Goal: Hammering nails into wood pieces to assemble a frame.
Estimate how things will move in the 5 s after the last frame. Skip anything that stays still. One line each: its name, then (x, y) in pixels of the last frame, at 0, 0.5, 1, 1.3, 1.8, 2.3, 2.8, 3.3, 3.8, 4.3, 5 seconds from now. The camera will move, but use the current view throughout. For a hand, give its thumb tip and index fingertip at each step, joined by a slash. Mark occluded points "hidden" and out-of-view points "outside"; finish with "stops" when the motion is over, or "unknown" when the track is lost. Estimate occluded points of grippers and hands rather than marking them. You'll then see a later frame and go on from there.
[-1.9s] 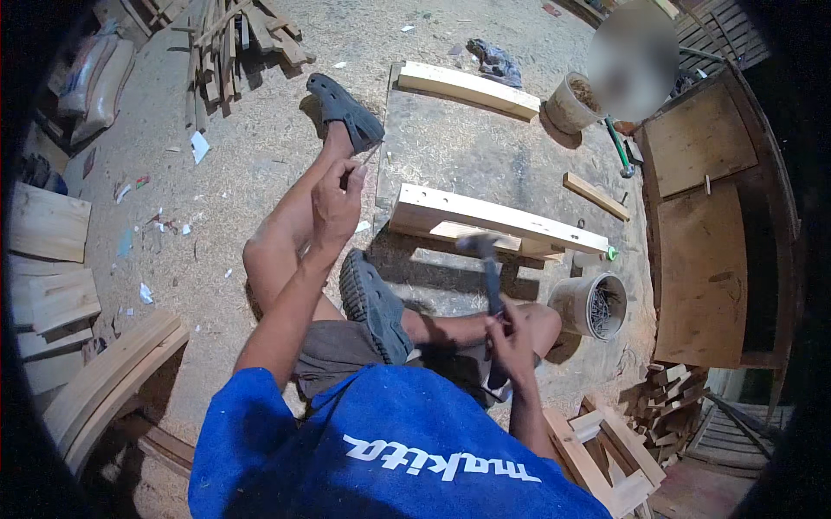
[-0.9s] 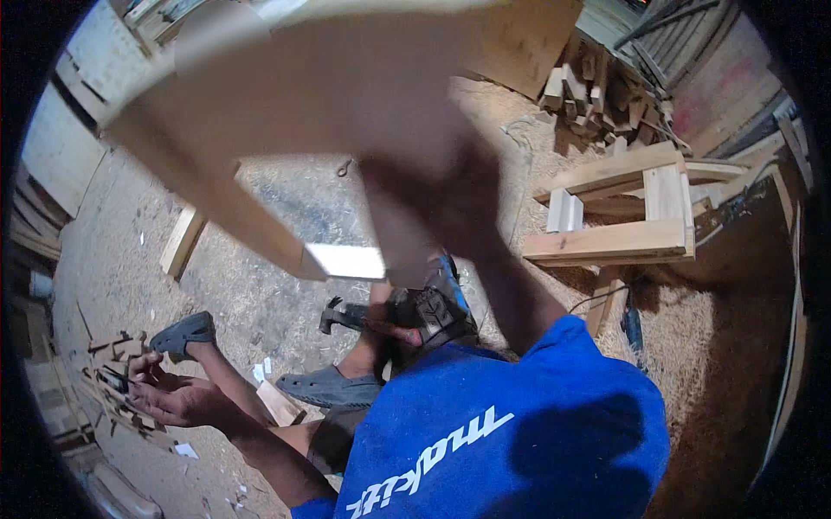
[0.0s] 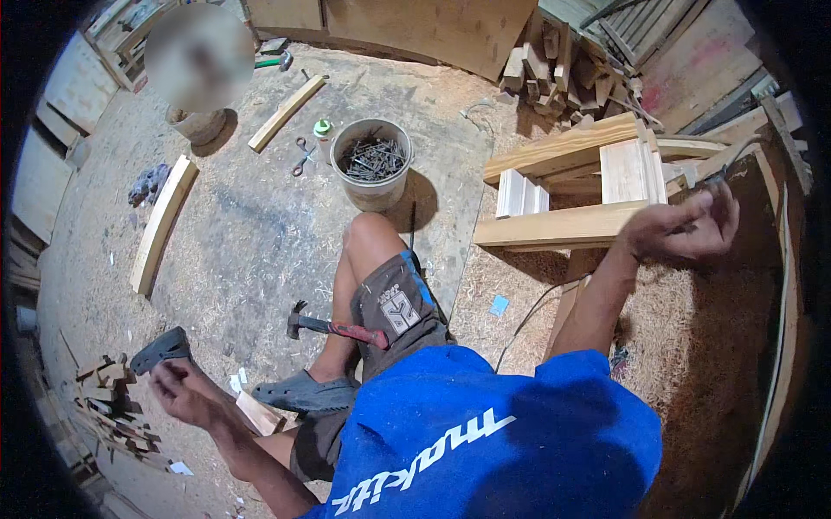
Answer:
long wooden rail with drilled holes: (166, 224) (166, 224) (166, 224) (167, 218) (245, 246) (269, 291) (266, 301) (267, 299) (267, 299) (282, 303) (231, 281)
long wooden rail with drilled holes: (156, 221) (156, 221) (156, 221) (160, 212) (230, 233) (258, 280) (252, 292) (250, 293) (252, 291) (266, 296) (214, 275)
black pencil: (413, 223) (413, 223) (413, 223) (413, 223) (413, 223) (427, 230) (387, 198) (297, 192) (285, 246) (293, 253) (253, 218)
left hand: (160, 366)/(166, 360) (315, 341)/(307, 329) (188, 269)/(173, 262) (169, 236)/(151, 230) (247, 297)/(219, 288) (276, 311)/(243, 293) (236, 371)/(224, 378) (243, 360)/(232, 368) (260, 355)/(224, 337) (289, 363)/(260, 352) (226, 328)/(199, 310)
right hand: (686, 187)/(702, 185) (352, 316)/(340, 310) (373, 172)/(370, 159) (339, 257)/(335, 240) (357, 248)/(348, 231) (431, 231)/(425, 227) (389, 210)/(382, 203) (302, 202)/(299, 194) (298, 234)/(278, 226) (295, 239)/(284, 238) (259, 212)/(247, 206)

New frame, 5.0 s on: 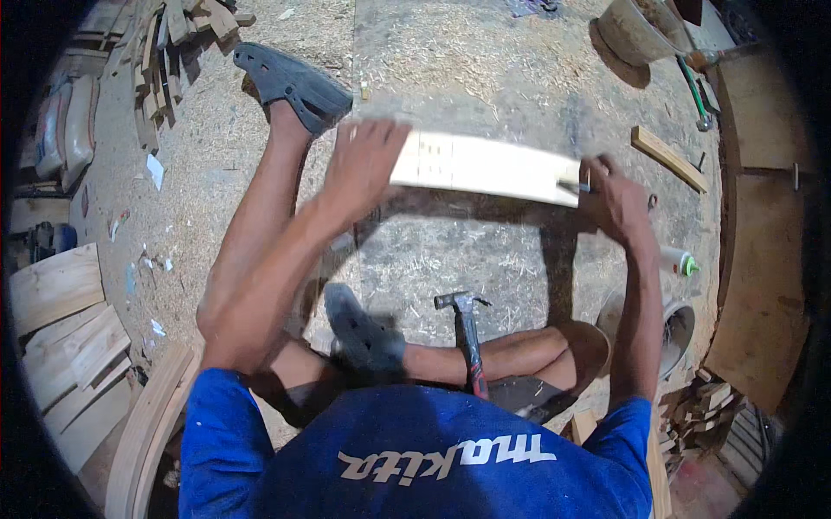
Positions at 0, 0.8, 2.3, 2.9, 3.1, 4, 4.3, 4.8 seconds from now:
long wooden rail with drilled holes: (478, 176) (497, 233) (488, 259) (490, 259) (491, 259) (490, 251) stops
long wooden rail with drilled holes: (480, 151) (501, 213) (495, 223) (495, 223) (495, 223) (493, 212) (491, 209) (485, 210)
black pencil: (574, 186) (630, 234) (468, 212) (467, 213) (466, 213) (475, 226) (468, 228) (467, 229)
left hand: (396, 181)/(404, 131) (377, 229)/(366, 205) (389, 256)/(375, 238) (389, 256)/(376, 237) (389, 257)/(375, 238) (411, 205)/(417, 180) stops
right hand: (581, 189)/(585, 167) (617, 231)/(618, 220) (436, 232)/(440, 241) (435, 232)/(441, 242) (434, 234)/(439, 242) (441, 214)/(449, 205) (440, 219)/(444, 206) (443, 223)/(441, 208)

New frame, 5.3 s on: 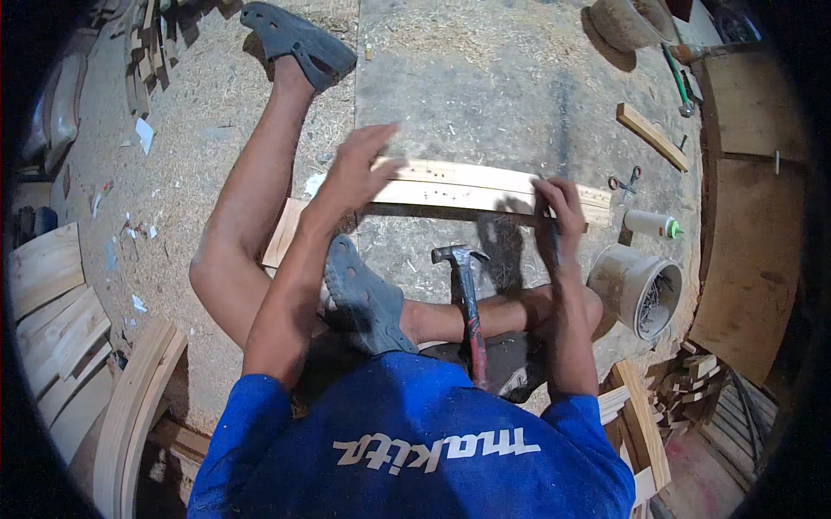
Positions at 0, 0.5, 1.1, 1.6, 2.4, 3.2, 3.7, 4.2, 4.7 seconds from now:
long wooden rail with drilled holes: (490, 178) (508, 206) stops
black pencil: (553, 227) (631, 288) (570, 344) hidden hidden hidden hidden hidden (575, 352)
short flat wooden block: (284, 232) (234, 218) (193, 205) (270, 168) (324, 197) (466, 249) (475, 248) (409, 235) (405, 219)
white glue bottle with green cap: (652, 224) (652, 224) (652, 224) (652, 224) (656, 177) (647, 385) (659, 344) (661, 202) (632, 218)
left hand: (393, 158)/(393, 129) (210, 235)/(199, 222) (178, 221)/(191, 199) (246, 225)/(252, 166) (304, 218)/(292, 180) (489, 300)/(473, 265) (476, 300)/(470, 266) (413, 275)/(391, 234) (395, 219)/(394, 191)
right hand: (540, 199)/(538, 181) (628, 283)/(634, 260) (571, 342)/(578, 328) (613, 286)/(623, 268) (655, 196)/(662, 182) (687, 349)/(653, 284) (699, 309)/(670, 270) (663, 181)/(645, 175) (627, 216)/(634, 193)

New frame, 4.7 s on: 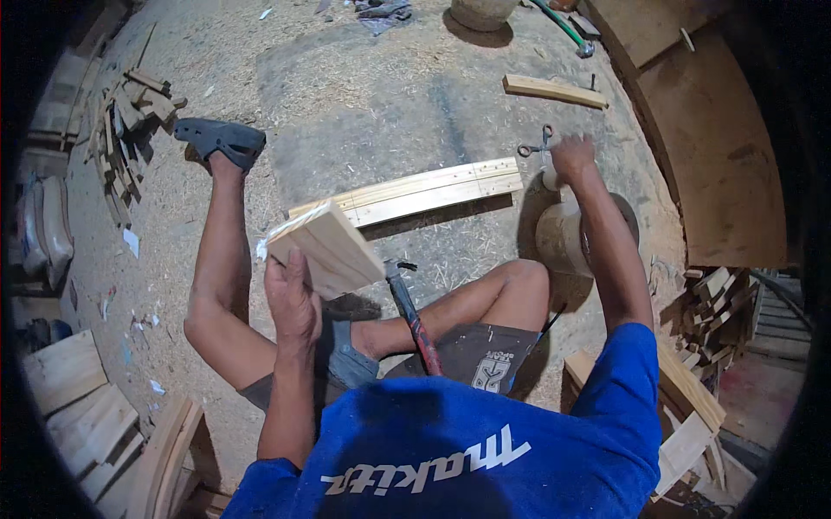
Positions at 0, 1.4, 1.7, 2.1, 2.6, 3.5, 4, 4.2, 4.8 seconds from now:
long wooden rail with drilled holes: (415, 201) (290, 242) (282, 262) (297, 238) (309, 237) (311, 240) stops
short flat wooden block: (326, 252) (415, 246) (407, 264) (420, 236) (406, 228) (405, 232) stops
left hand: (295, 247)/(296, 229) (301, 259)/(287, 209) (339, 279)/(322, 231) (376, 232)/(355, 197) (383, 235)/(369, 202) (378, 237)/(370, 206) stops
right hand: (553, 174)/(552, 151) (434, 240)/(425, 183) (414, 274)/(404, 218) (435, 246)/(430, 219) (427, 232)/(421, 207) (425, 230)/(420, 204) (433, 231)/(432, 210) (435, 232)/(433, 213) (465, 226)/(472, 206)

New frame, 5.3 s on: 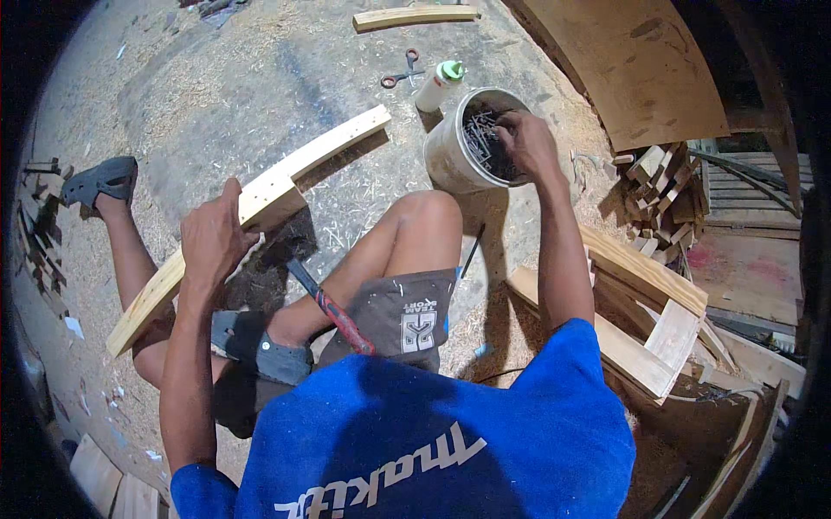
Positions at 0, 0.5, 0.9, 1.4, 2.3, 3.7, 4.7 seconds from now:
long wooden rail with drilled holes: (197, 250) (198, 250) (198, 256) (185, 270) (197, 252) stops
steel nail: hidden (486, 129) (334, 152) (251, 211) (245, 216) (263, 207) (259, 203)
steel nail: hidden hidden hidden hidden hidden (316, 168) (286, 182)
left hand: (251, 230)/(232, 200) (254, 232)/(234, 201) (262, 223)/(241, 196) (254, 208)/(243, 197) (252, 229)/(232, 204) (261, 220)/(240, 196) (251, 208)/(239, 195)
right hand: (499, 131)/(499, 122) (490, 125)/(487, 127) (344, 157)/(344, 153) (267, 206)/(268, 194) (417, 121)/(410, 103) (346, 167)/(346, 156) (297, 222)/(312, 204)

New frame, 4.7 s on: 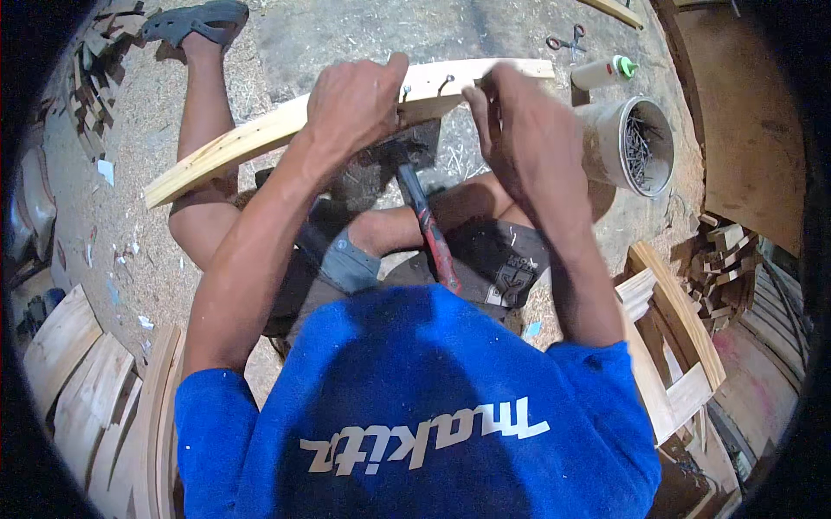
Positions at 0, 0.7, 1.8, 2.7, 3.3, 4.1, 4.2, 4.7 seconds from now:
claw hammer with red and black handle: (425, 218) (608, 176) (521, 141) (580, 175) (473, 154) (509, 149) (560, 138) (432, 195)
long wooden rail with drilled holes: (301, 119) (304, 113) (299, 118) (296, 115) (296, 119) (302, 115) (302, 115) (221, 96)
short flat wooden block: (426, 113) (423, 109) (429, 110) (423, 106) (413, 119) (425, 112) (427, 111) outside
steel nail: (445, 84) (436, 74) (413, 88) (402, 78) hidden hidden hidden hidden
left hand: (392, 94)/(386, 74) (391, 107)/(383, 68) (389, 92)/(390, 70) (381, 107)/(363, 75) (381, 101)/(366, 75) (387, 105)/(374, 80) (389, 105)/(375, 79) outside/(275, 4)
right hand: (455, 128)/(474, 117) (566, 220)/(602, 176) (552, 189)/(553, 142) (566, 201)/(578, 162) (520, 188)/(502, 126) (536, 172)/(543, 115) (553, 182)/(560, 136) (433, 196)/(450, 160)

